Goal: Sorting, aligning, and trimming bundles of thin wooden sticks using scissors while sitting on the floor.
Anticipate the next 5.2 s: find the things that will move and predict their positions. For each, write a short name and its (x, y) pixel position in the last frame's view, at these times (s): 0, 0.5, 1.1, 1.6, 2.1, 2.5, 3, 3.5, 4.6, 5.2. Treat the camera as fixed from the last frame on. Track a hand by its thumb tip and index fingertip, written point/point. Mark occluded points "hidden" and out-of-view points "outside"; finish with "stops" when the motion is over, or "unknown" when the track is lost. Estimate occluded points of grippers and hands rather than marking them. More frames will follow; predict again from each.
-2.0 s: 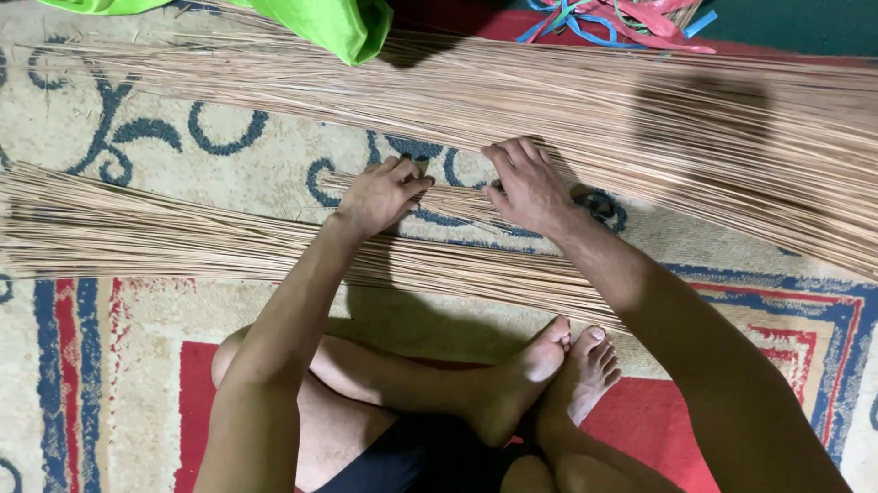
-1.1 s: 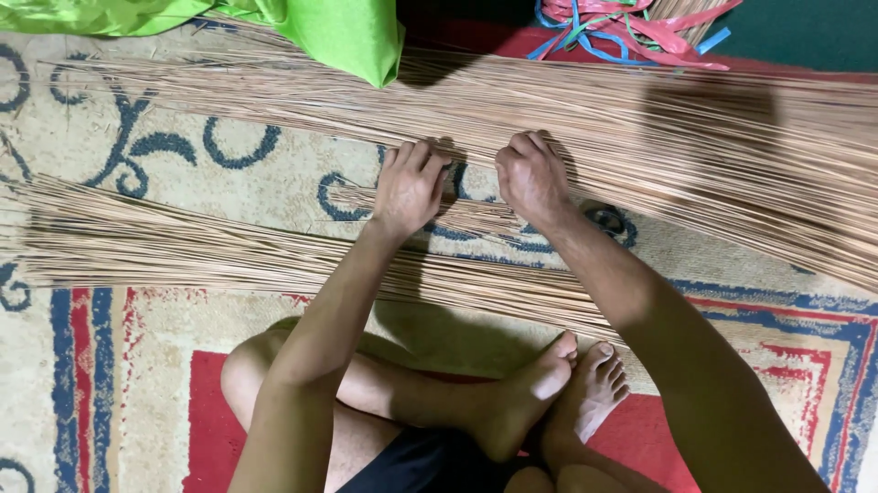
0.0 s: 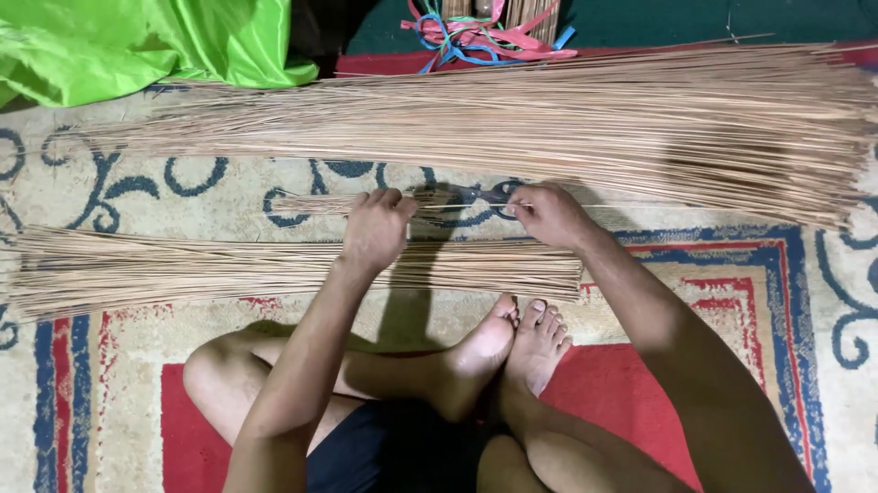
few long thin wooden sticks: (446, 205) (442, 224) (444, 232) (350, 234) (326, 236) (307, 245) (307, 249) (303, 250) (311, 242) (313, 239)
left hand: (400, 208)/(410, 212) (381, 228)/(385, 230) (453, 232)/(452, 235) (445, 241)/(439, 239) (421, 238)/(418, 237) (469, 247)/(472, 249) (465, 250)/(463, 251) (468, 256)/(467, 258) (458, 231)/(465, 231) (456, 227)/(465, 225)
right hand: (519, 214)/(514, 211) (542, 227)/(537, 224) (507, 241)/(505, 239) (510, 244)/(507, 242) (525, 243)/(520, 240) (542, 246)/(529, 243) (578, 261)/(575, 257) (571, 264)/(580, 266) (580, 219)/(589, 207) (583, 213)/(602, 202)

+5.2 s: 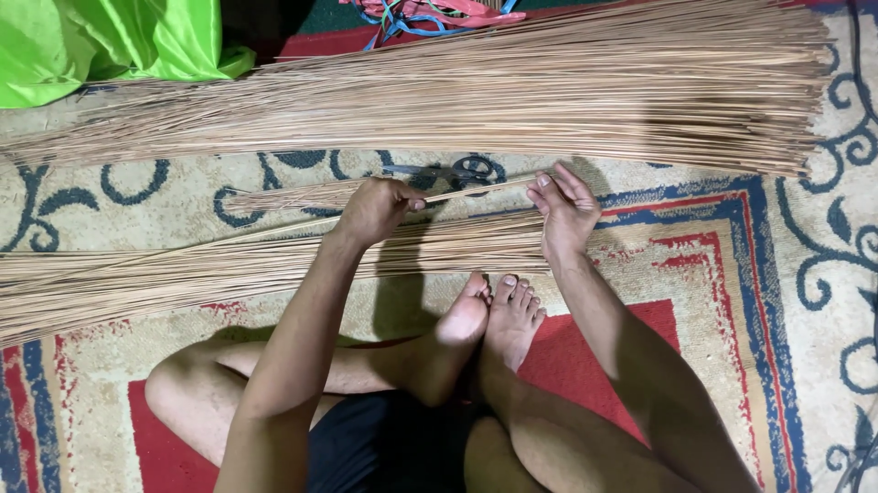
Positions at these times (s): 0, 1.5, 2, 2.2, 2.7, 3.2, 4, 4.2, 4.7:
few long thin wooden sticks: (268, 230) (279, 229) (286, 229) (285, 231) (335, 216) (339, 228) (446, 219) (454, 217) (544, 223)
left hand: (417, 204)/(427, 201) (432, 206)/(440, 206) (443, 215)/(449, 215) (444, 219)/(449, 218) (405, 214)/(404, 223) (426, 220)/(429, 231) (396, 230)/(404, 230) (376, 230)/(386, 228) (409, 235)/(414, 236)
right hand: (544, 177)/(562, 163) (562, 178)/(581, 166) (484, 216)/(476, 197) (476, 220)/(471, 216) (501, 213)/(498, 213) (478, 224)/(469, 221) (500, 221)/(497, 223) (515, 219)/(513, 222) (502, 230)/(493, 229)

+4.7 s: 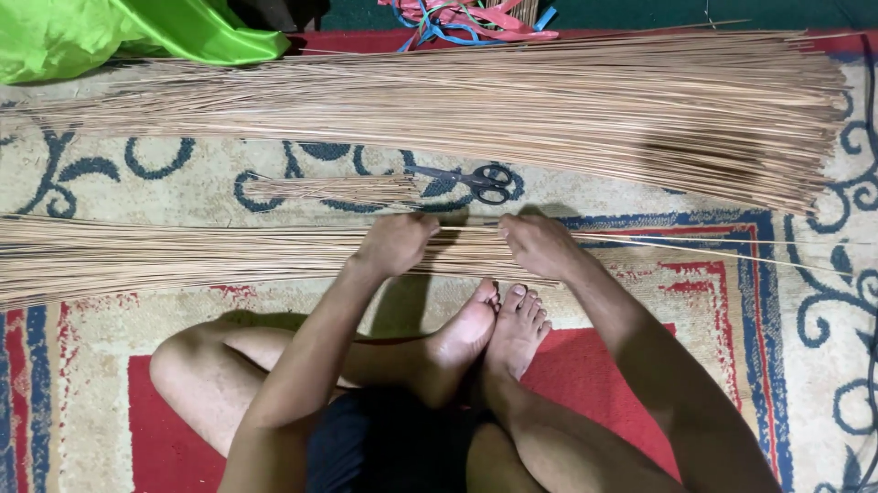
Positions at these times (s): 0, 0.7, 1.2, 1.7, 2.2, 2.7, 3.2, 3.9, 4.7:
black-handled scissors: (469, 178) (469, 178) (469, 178) (469, 178) (469, 178) (477, 178) (476, 189) (453, 178) (431, 185)
few long thin wooden sticks: (556, 234) (617, 248) (614, 256) (593, 244) (586, 246) (602, 252) (594, 255) (577, 268) (579, 270)
left hand: (422, 234)/(426, 235) (429, 238)/(434, 238) (424, 238)/(434, 239) (414, 230)/(395, 213) (409, 216)/(404, 195) (407, 216)/(410, 200) (411, 218)/(416, 206) (423, 216)/(429, 202) (431, 216)/(440, 207)
right hand: (512, 237)/(504, 236) (502, 241)/(500, 245) (459, 246)/(457, 253) (455, 221)/(452, 225) (449, 224)/(449, 233) (503, 185)/(504, 178) (503, 213)/(511, 198) (476, 200)/(501, 183) (460, 186)/(478, 176)

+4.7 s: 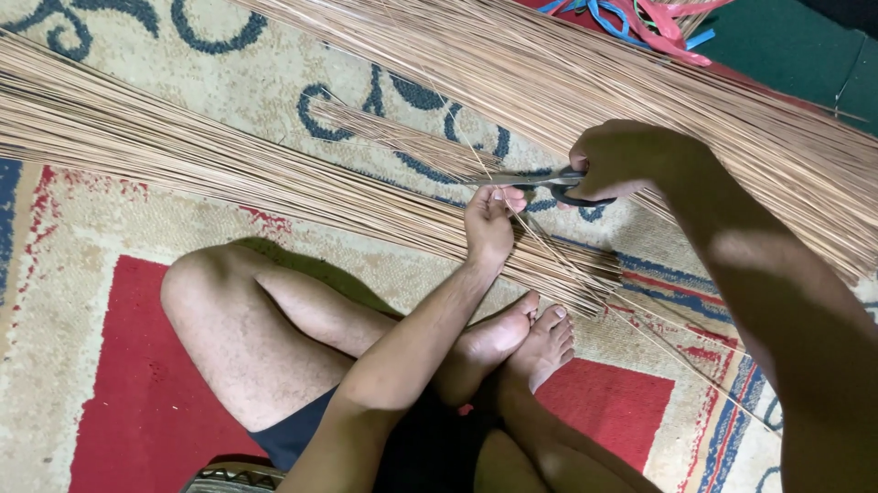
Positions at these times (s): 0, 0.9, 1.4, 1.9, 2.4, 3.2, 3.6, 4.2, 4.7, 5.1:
black-handled scissors: (551, 181) (527, 176) (516, 172) (573, 165) (574, 187) (592, 196) stops
few long thin wooden sticks: (631, 312) (625, 313) (619, 311) (623, 302) (617, 285) (629, 297) (635, 286) (607, 258) (599, 258) (529, 217)
left hand: (494, 192)/(509, 187) (489, 185)/(504, 178) (481, 186)/(496, 175) (469, 185)/(481, 174) (459, 176)/(470, 165) (411, 144)/(418, 126) (505, 193)/(510, 153) (421, 196)/(430, 196) (519, 237)/(521, 234) (414, 187)/(415, 181)
right hand: (578, 195)/(596, 190) (568, 180)/(576, 183) (546, 182)/(556, 169) (585, 193)/(592, 177) (587, 208)/(597, 193) (564, 254)/(556, 260) (550, 242)/(545, 241) (582, 253)/(576, 251) (539, 242)/(534, 237) (588, 249)/(582, 247)

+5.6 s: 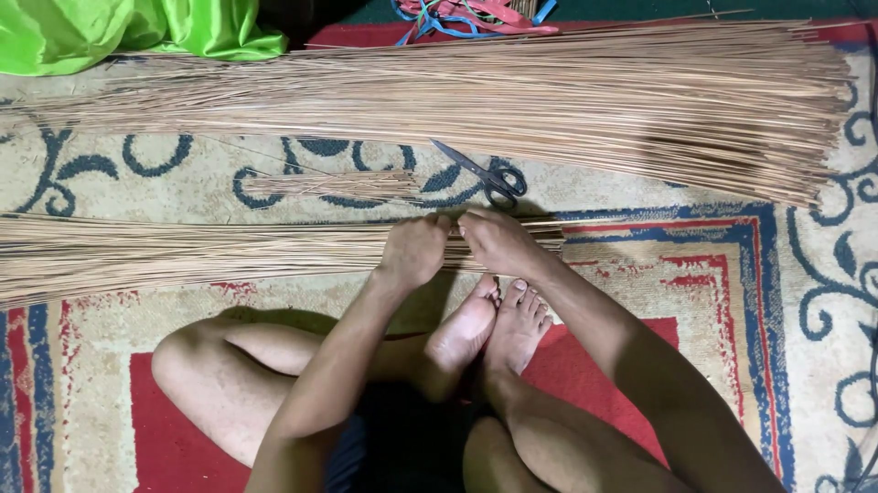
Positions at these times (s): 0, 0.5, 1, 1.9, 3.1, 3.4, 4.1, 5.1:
few long thin wooden sticks: (446, 223) (350, 221) (347, 222) hidden hidden hidden hidden hidden
left hand: (432, 240)/(441, 233) (374, 225)/(374, 228) (403, 236)/(407, 232) (397, 235)/(397, 220) (421, 275)/(422, 220) (420, 268)/(421, 221) stops
right hand: (466, 236)/(463, 237) (541, 218)/(528, 218) (558, 233)/(550, 222) (590, 217)/(587, 202) (548, 277)/(545, 215) (554, 284)/(561, 214) (553, 269)/(558, 263) (564, 255)/(594, 230)

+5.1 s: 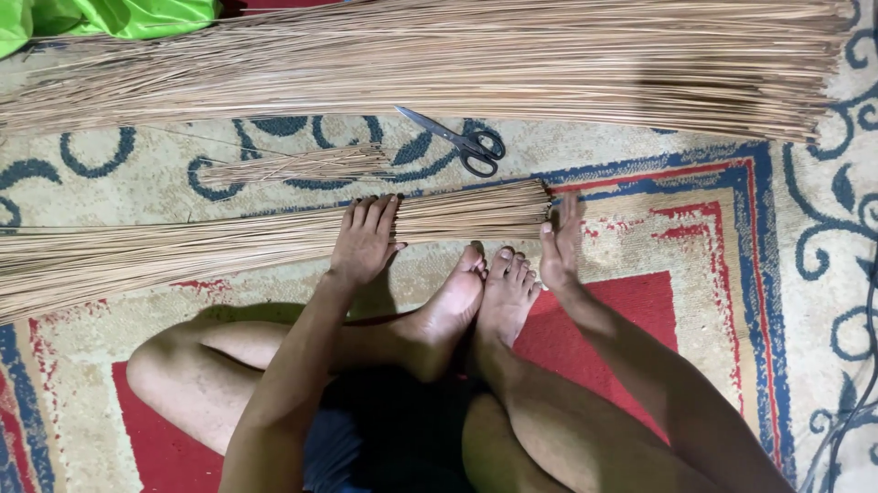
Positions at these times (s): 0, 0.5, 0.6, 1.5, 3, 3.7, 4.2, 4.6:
small bundle of short stick offcuts: (295, 166) (295, 166) (295, 166) (295, 166) (274, 157) (276, 151) (265, 149) (277, 157)
left hand: (403, 247)/(394, 197) (403, 247)/(394, 198) (402, 248)/(393, 197) (284, 193)/(264, 149) (211, 219)/(203, 204) (296, 165)/(288, 162) (273, 154)/(271, 150) (258, 189)/(262, 152)
right hand: (546, 221)/(576, 192) (539, 210)/(568, 183) (550, 203)/(587, 180) (381, 178)/(371, 154) (318, 174)/(308, 151) (322, 174)/(313, 148) (324, 165)/(312, 137) (338, 167)/(316, 140)

